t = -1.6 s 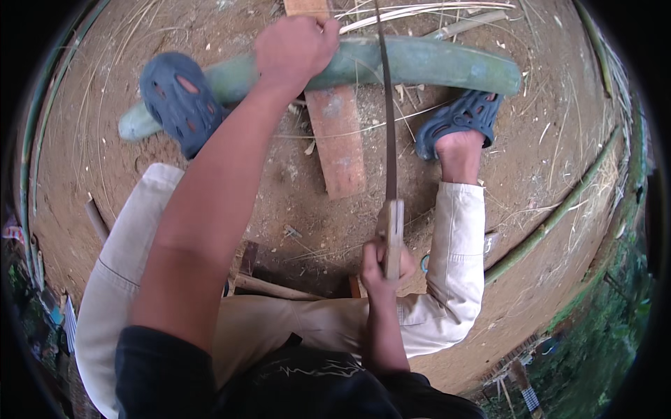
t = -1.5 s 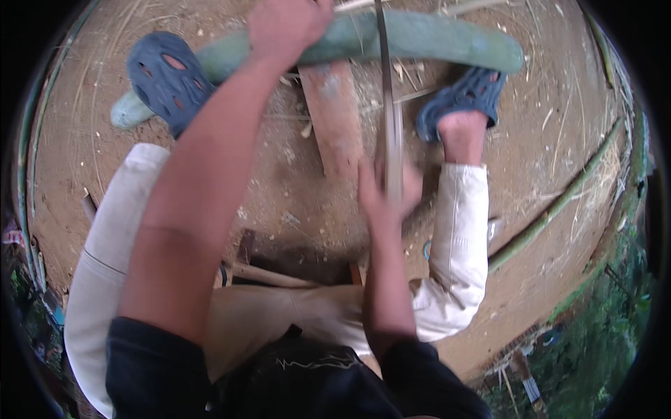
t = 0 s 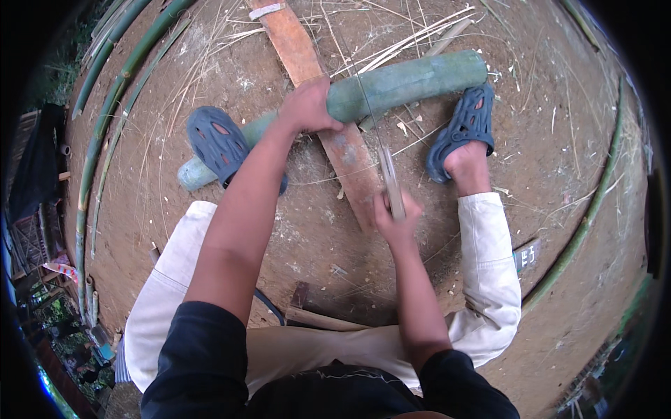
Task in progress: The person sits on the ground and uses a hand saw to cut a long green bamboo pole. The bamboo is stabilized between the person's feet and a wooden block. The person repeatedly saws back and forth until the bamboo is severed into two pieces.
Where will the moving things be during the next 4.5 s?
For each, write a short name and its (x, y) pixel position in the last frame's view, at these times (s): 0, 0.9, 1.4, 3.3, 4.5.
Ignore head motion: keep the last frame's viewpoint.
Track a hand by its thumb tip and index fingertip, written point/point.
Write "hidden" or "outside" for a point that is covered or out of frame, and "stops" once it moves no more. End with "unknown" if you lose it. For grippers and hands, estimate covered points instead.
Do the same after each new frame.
hand saw with wooden handle: (377, 134) (370, 131) (372, 137) (403, 169) (409, 171)
thick green bamboo section: (335, 103) (337, 104) (336, 104) (348, 110) (355, 117)
left hand: (337, 124)/(330, 88) (339, 127)/(329, 93) (339, 129)/(329, 92) (346, 136)/(327, 94) (358, 139)/(336, 103)
right hand: (379, 192)/(384, 200) (370, 192)/(375, 188) (374, 214)/(381, 205) (405, 236)/(412, 244) (401, 231)/(406, 243)

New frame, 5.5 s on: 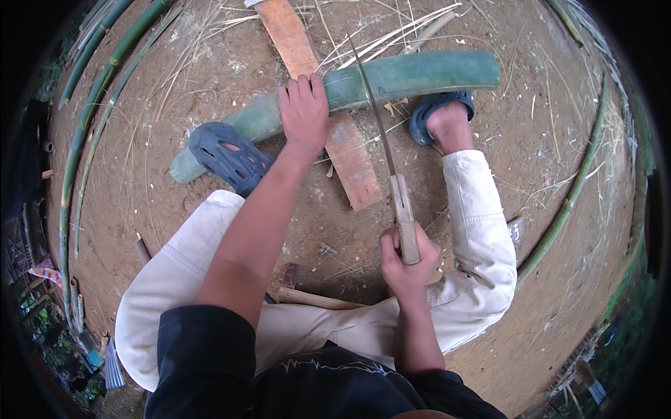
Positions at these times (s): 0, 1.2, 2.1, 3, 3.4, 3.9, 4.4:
hand saw with wooden handle: (389, 157) (388, 158) (397, 147) (377, 100) (372, 101) (397, 149) (405, 151)
thick green bamboo section: (333, 90) (336, 101) (335, 101) (328, 95) (333, 101) (351, 128) (351, 127)
left hand: (331, 113)/(315, 79) (344, 129)/(328, 85) (349, 124)/(320, 86) (342, 120)/(316, 90) (342, 125)/(322, 90) (358, 154)/(343, 114) (356, 154)/(339, 114)
right hand: (388, 227)/(396, 241) (385, 229)/(392, 241) (410, 211)/(420, 227) (395, 155)/(409, 170) (394, 167)/(405, 178) (405, 209)/(415, 224) (413, 211)/(413, 216)

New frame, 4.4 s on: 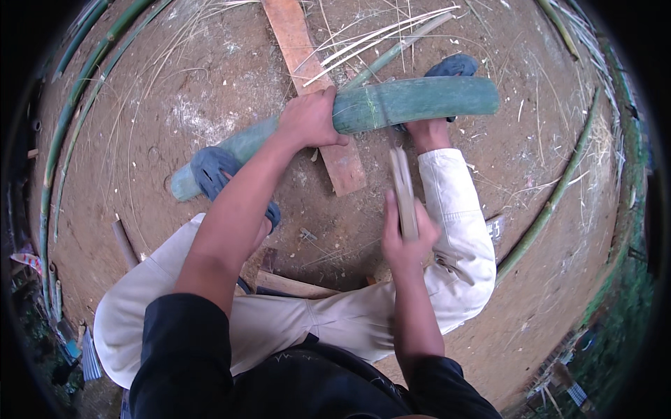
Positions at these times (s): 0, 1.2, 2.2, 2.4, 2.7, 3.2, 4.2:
hand saw with wooden handle: (392, 136) (386, 159) (373, 108) (370, 95) (375, 76) (380, 120) (377, 73)
thick green bamboo section: (338, 112) (335, 105) (339, 117) (337, 108) (341, 109) (331, 78) (297, 103)
left hand: (341, 139)/(327, 99) (339, 130)/(327, 90) (336, 139)/(331, 102) (336, 133)/(329, 96) (335, 130)/(327, 92) (333, 102)/(316, 65) (345, 117)/(328, 88)
right hand: (397, 195)/(396, 201) (390, 217)/(390, 222) (364, 149)/(365, 152) (365, 139)/(366, 145) (376, 122)/(375, 128) (381, 175)/(382, 189) (381, 120)/(384, 114)

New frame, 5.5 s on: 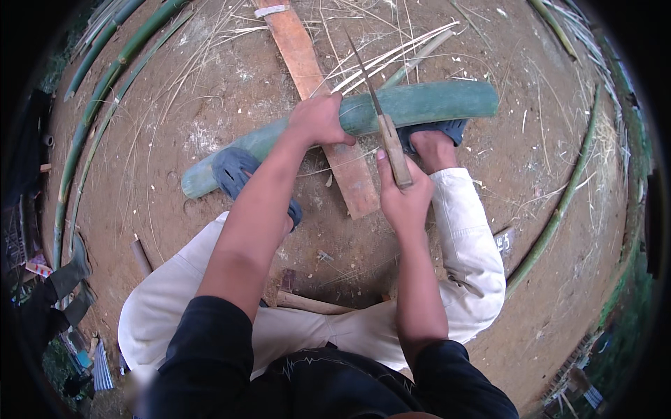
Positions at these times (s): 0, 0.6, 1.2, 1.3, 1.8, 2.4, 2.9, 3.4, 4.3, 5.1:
hand saw with wooden handle: (379, 109) (405, 208) (384, 132) (379, 116) (373, 114) (368, 81) (361, 55) (386, 40) (381, 136) (380, 154)
thick green bamboo section: (344, 115) (346, 111) (344, 114) (341, 108) (337, 103) (333, 90) (319, 85) (309, 77) (325, 99) (334, 124)
left hand: (349, 140)/(335, 105) (346, 136)/(335, 97) (350, 136)/(333, 101) (347, 137)/(332, 100) (340, 126)/(331, 95) (341, 113)/(323, 78) (343, 93)/(322, 63) (336, 67)/(315, 58) (324, 122)/(313, 89) (339, 142)/(324, 107)
right hand: (383, 157)/(388, 173) (403, 268)/(404, 281) (387, 190)/(388, 198) (381, 170)/(384, 178) (376, 160)/(379, 170) (370, 118)/(371, 125) (367, 84)/(369, 89) (377, 68)/(375, 76) (389, 189)/(393, 199) (385, 211)/(390, 224)

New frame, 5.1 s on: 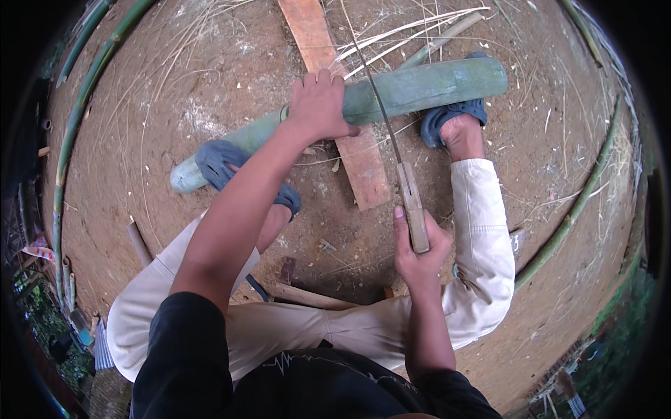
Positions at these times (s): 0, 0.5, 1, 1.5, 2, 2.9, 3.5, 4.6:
hand saw with wooden handle: (395, 145) (407, 192) (407, 185) (405, 164) (399, 115) (409, 198) (399, 112) (405, 168)
thick green bamboo section: (344, 105) (345, 103) (351, 100) (354, 100) (361, 99) (352, 102) (362, 95) (357, 93)
left hand: (348, 125)/(333, 85) (353, 129)/(334, 93) (353, 126)/(340, 86) (360, 125)/(343, 92) (358, 121)/(340, 89) (352, 120)/(335, 88) (358, 120)/(346, 84) (359, 122)/(348, 84)
right hand: (397, 211)/(401, 225) (405, 253)/(404, 262) (404, 240)/(402, 243) (399, 207)/(400, 206) (396, 168)/(397, 170) (409, 231)/(410, 230) (397, 200)/(402, 202) (401, 231)/(406, 237)

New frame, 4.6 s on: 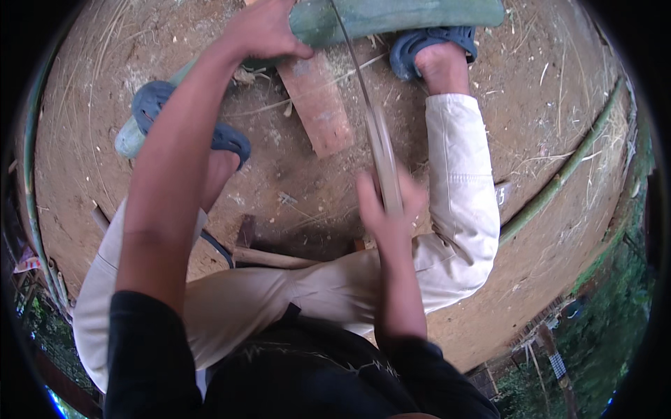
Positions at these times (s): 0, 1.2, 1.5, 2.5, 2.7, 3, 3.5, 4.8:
hand saw with wooden handle: (368, 103) outside (400, 90) outside (401, 104) (391, 102) (394, 84) (383, 94)
thick green bamboo section: (307, 23) outside (317, 4) outside outside outside outside (321, 10)
left hand: (309, 55)/(298, 15) outside (315, 20)/outside (322, 22)/outside (322, 21)/outside (325, 21)/outside (311, 19)/outside (308, 36)/outside
right hand: (366, 181)/(373, 188) (364, 50)/(365, 44) (375, 96)/(382, 101) (370, 55)/(371, 59) (395, 181)/(397, 181) (399, 185)/(398, 184) (400, 172)/(399, 171) (370, 122)/(375, 131)

